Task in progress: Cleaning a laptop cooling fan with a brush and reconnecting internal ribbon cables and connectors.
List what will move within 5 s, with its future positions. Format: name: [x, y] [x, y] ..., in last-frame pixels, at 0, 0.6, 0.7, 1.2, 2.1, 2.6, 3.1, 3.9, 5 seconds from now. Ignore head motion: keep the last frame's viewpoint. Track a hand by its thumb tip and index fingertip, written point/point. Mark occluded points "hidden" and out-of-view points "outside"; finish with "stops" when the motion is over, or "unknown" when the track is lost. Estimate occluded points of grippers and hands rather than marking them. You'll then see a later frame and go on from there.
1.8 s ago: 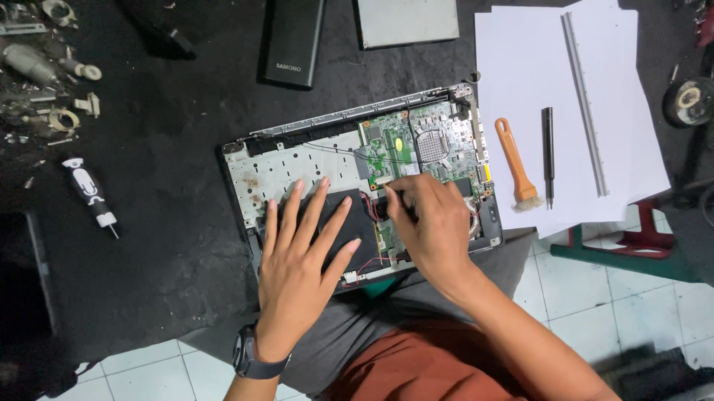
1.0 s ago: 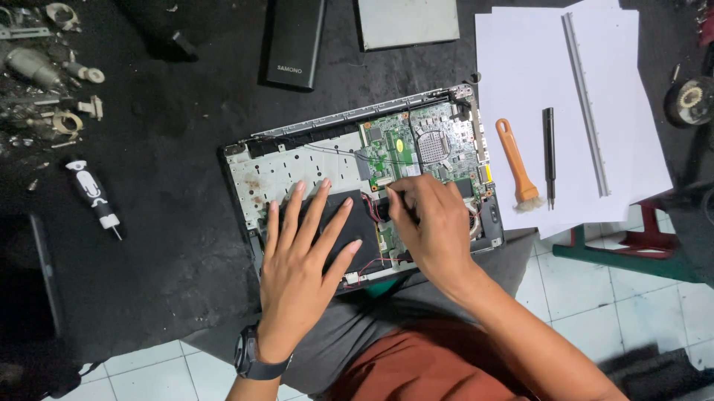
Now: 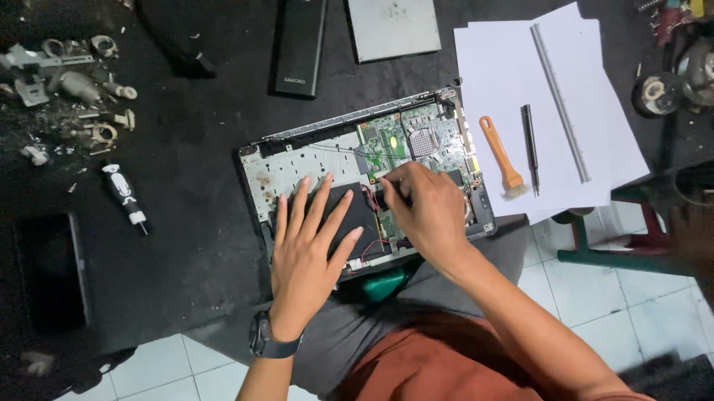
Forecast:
left hand: [359, 233]/[352, 191] [361, 233]/[352, 196] [360, 232]/[353, 196] [360, 191]/[363, 177] [366, 180]/[366, 180] [367, 182]/[364, 183] [365, 181]/[364, 182] [366, 241]/[345, 180] [360, 207]/[352, 161]
right hand: [385, 180]/[393, 185] [384, 182]/[390, 182] [384, 181]/[389, 182] [401, 173]/[395, 166] [401, 176]/[394, 176] [399, 176]/[393, 176] [401, 178]/[391, 177] [514, 248]/[503, 242] [481, 253]/[481, 254]

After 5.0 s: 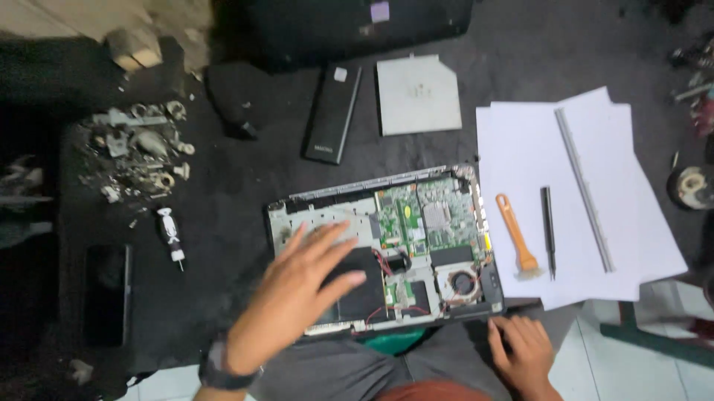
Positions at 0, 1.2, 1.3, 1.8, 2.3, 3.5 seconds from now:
black laptop bottom cover: [340, 25] [342, 4] [340, 9] [249, 119] [168, 214] [478, 171]
left hand: [362, 275]/[361, 229] outside outside/[212, 4] [99, 160]/[118, 148] [47, 301]/[73, 239] [383, 353]/[370, 289]
right hand: [492, 323]/[493, 324] [500, 326]/[497, 322] [500, 326]/[497, 322] [501, 341]/[500, 337] [428, 312]/[425, 297] [635, 232]/[630, 205]

